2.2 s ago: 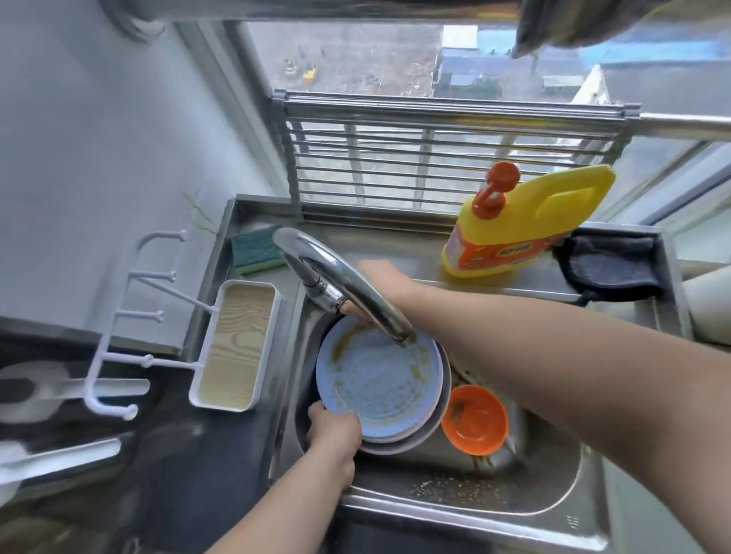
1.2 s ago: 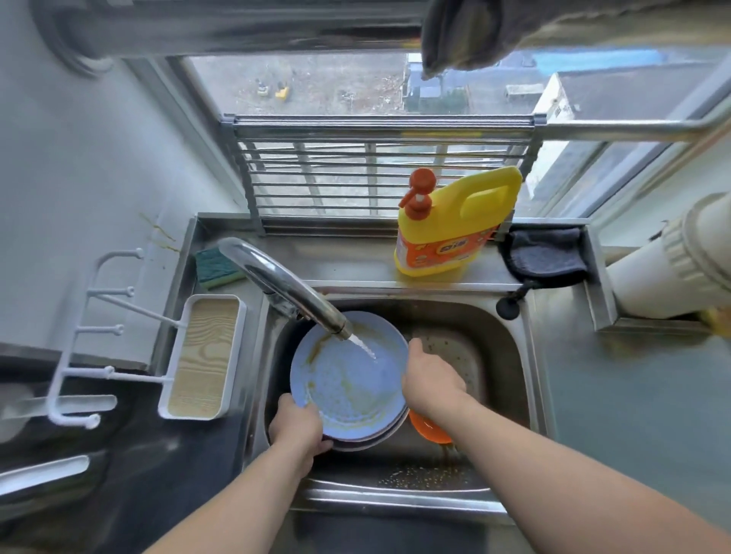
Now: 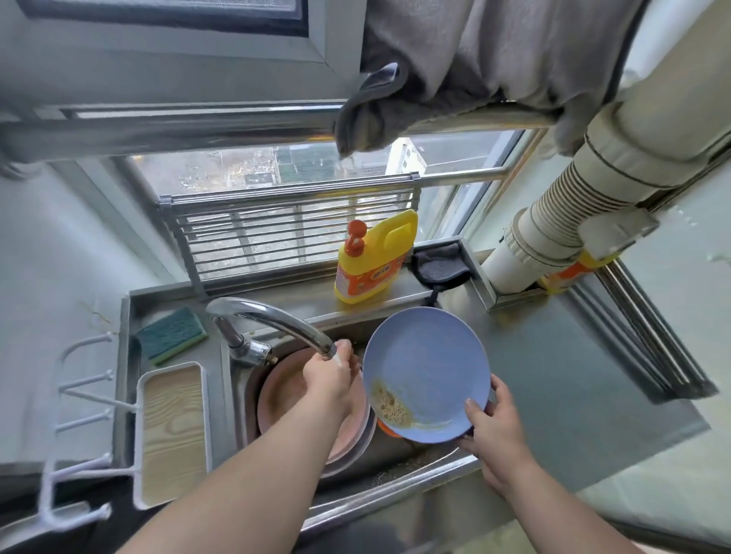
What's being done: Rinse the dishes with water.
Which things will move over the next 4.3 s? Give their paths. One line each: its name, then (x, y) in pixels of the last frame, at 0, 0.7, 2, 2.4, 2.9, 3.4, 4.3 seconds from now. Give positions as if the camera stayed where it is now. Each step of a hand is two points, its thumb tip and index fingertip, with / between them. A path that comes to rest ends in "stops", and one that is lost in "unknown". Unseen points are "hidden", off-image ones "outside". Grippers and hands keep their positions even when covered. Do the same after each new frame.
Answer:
blue plate: (427, 374) (409, 373) (400, 354) (383, 360) (374, 358) (347, 359) (302, 404)
left hand: (351, 345)/(349, 352) (346, 338)/(353, 371) (345, 368)/(360, 357) (334, 346)/(347, 369) (352, 358)/(354, 352) (305, 381)/(298, 363) (283, 425)/(255, 391)
right hand: (469, 403)/(478, 376) (452, 393)/(456, 368) (440, 356)/(435, 338) (422, 356)/(415, 342) (413, 353)/(404, 341) (393, 371)/(384, 354) (329, 357)/(326, 371)

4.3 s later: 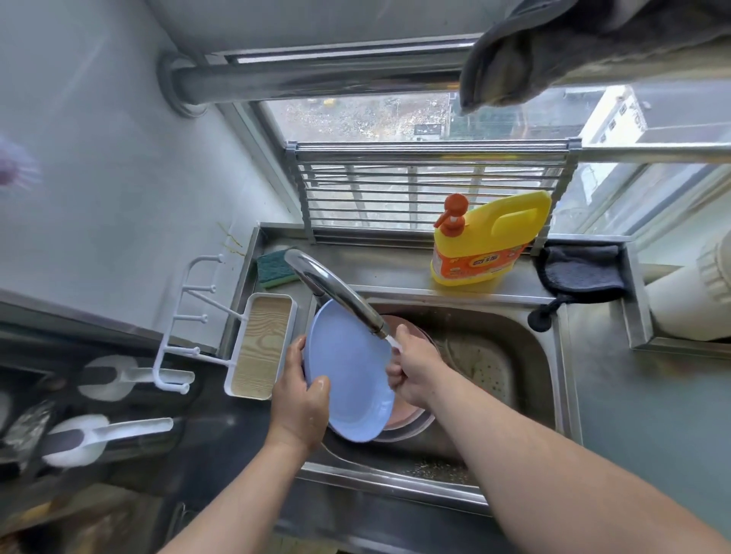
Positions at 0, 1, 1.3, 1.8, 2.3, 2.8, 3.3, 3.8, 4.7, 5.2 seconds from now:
blue plate: (349, 370) (354, 363) (353, 360) (389, 344) (450, 374) (391, 381) (448, 356) (504, 396) (480, 389) (472, 386)
left hand: (324, 382)/(315, 341) (320, 371)/(328, 335) (321, 361)/(333, 330) (343, 343)/(349, 325) (386, 349)/(420, 368) (349, 349)/(365, 332) (393, 339)/(408, 352) (400, 305)/(405, 340) (421, 291)/(427, 305) (423, 341)/(433, 342)
right hand: (400, 333)/(392, 346) (383, 341)/(377, 333) (398, 335)/(385, 335) (441, 365)/(464, 354) (516, 367)/(495, 361) (428, 381)/(418, 382) (505, 333)/(494, 323) (587, 389)/(557, 382) (548, 366)/(528, 356) (534, 359)/(518, 349)

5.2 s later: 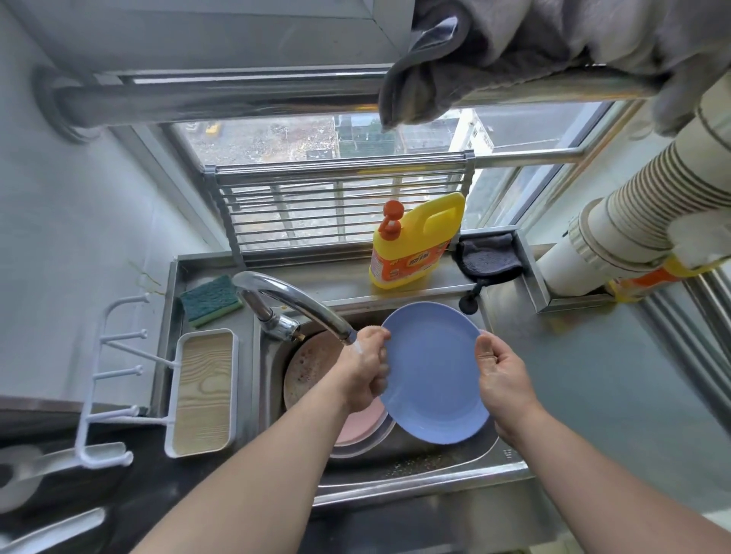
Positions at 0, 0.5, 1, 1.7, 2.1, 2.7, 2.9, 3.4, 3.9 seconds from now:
blue plate: (433, 372) (407, 372) (395, 392) (404, 361) (370, 350) (323, 386) (333, 378) (412, 373) (353, 384)
left hand: (380, 343)/(389, 341) (364, 313)/(365, 352) (381, 343)/(370, 370) (360, 387)/(351, 374) (339, 337)/(368, 343) (295, 407)/(303, 407) (309, 390)/(322, 393) (343, 354)/(373, 367) (305, 424)/(321, 388)
right hand: (479, 334)/(462, 330) (452, 329)/(436, 336) (457, 368)/(440, 372) (438, 324)/(424, 322) (376, 400)/(380, 354) (360, 341)/(358, 339) (365, 342)/(364, 327) (480, 387)/(469, 370) (404, 354)/(400, 348)

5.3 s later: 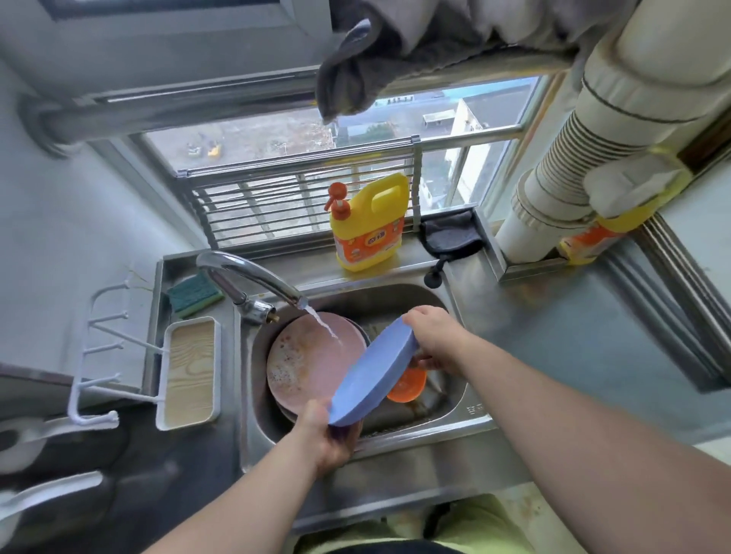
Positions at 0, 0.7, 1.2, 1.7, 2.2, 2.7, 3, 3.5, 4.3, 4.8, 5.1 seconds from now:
blue plate: (373, 372) (546, 336) (556, 334) stops
pink plate: (316, 363) (316, 363) (316, 363) (317, 364) (340, 350) (365, 351) (327, 363) (339, 341) (324, 356) (354, 346) (363, 349)
left hand: (344, 410)/(353, 398) (489, 327)/(484, 309) (415, 357)/(420, 360) (297, 406)/(287, 411) (325, 379)/(336, 378) (318, 375)/(335, 377) (280, 336)/(294, 342) (287, 351)/(316, 345) (272, 316)/(294, 318) (311, 346)/(339, 362) (303, 324)/(325, 335)
right hand: (409, 324)/(404, 332) (608, 340)/(599, 327) (511, 307)/(503, 307) (353, 343)/(362, 333) (376, 333)/(379, 324) (424, 341)/(424, 335) (384, 398)/(381, 384) (394, 318)/(394, 320) (371, 358)/(373, 356) (395, 297)/(389, 305) (413, 339)/(405, 348)

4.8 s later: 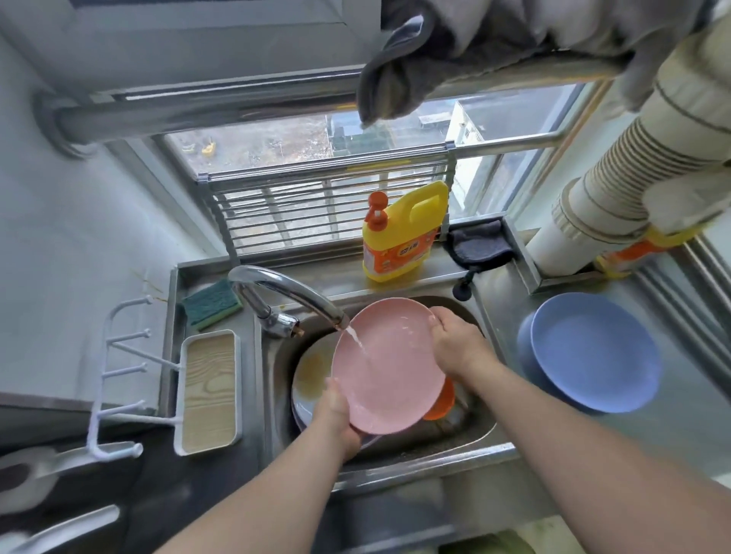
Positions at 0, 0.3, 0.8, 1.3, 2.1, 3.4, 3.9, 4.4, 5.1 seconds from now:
pink plate: (389, 366) (399, 368) (345, 348) (389, 371) (392, 360) (368, 357) (403, 357) (381, 361) (338, 344)
left hand: (340, 363)/(367, 379) (332, 340)/(355, 351) (292, 362)/(299, 352) (359, 351)/(368, 358) (353, 376)/(371, 376) (306, 362)/(328, 365) (353, 332)/(362, 321) (328, 333)/(348, 338) (291, 355)/(302, 354)
right hand: (433, 313)/(425, 321) (448, 356)/(439, 365) (406, 307)/(396, 299) (445, 366)/(437, 370) (419, 299)/(414, 305) (419, 327)/(408, 321) (462, 334)/(445, 346) (428, 356)/(416, 367) (381, 316)/(373, 327)

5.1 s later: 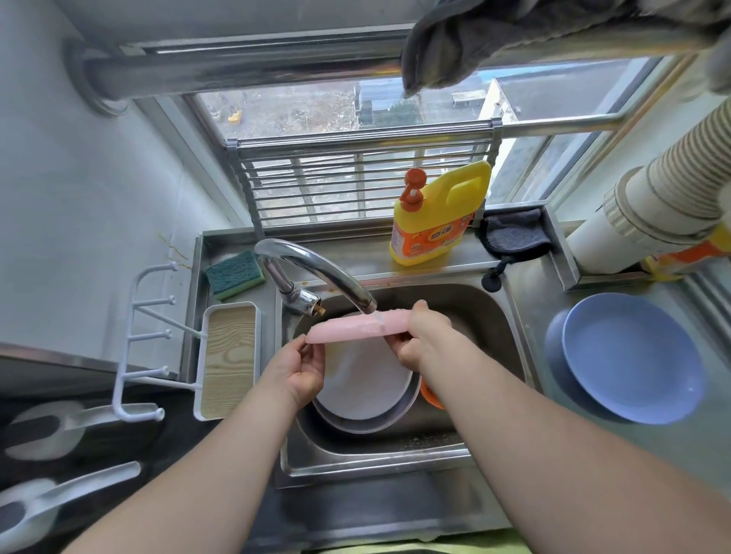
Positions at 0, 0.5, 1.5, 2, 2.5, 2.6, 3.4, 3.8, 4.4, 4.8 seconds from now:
pink plate: (360, 327) (422, 341) (407, 368) (365, 357) (433, 348) (416, 359) (421, 344) (396, 381) (459, 377) (629, 347)
left hand: (311, 332)/(322, 332) (369, 354)/(381, 352) (351, 372)/(361, 358) (285, 348)/(336, 342) (361, 322)/(399, 344) (361, 312)/(382, 336) (392, 349)/(409, 364) (347, 386)/(362, 397) (397, 371)/(407, 379) (558, 338)/(561, 320)
right hand: (406, 301)/(396, 312) (483, 326)/(457, 338) (469, 346)/(444, 354) (416, 304)/(398, 308) (494, 321)/(478, 327) (469, 359)/(455, 365) (467, 293)/(464, 301) (453, 370)/(447, 378) (527, 353)/(511, 359) (711, 328)/(694, 321)

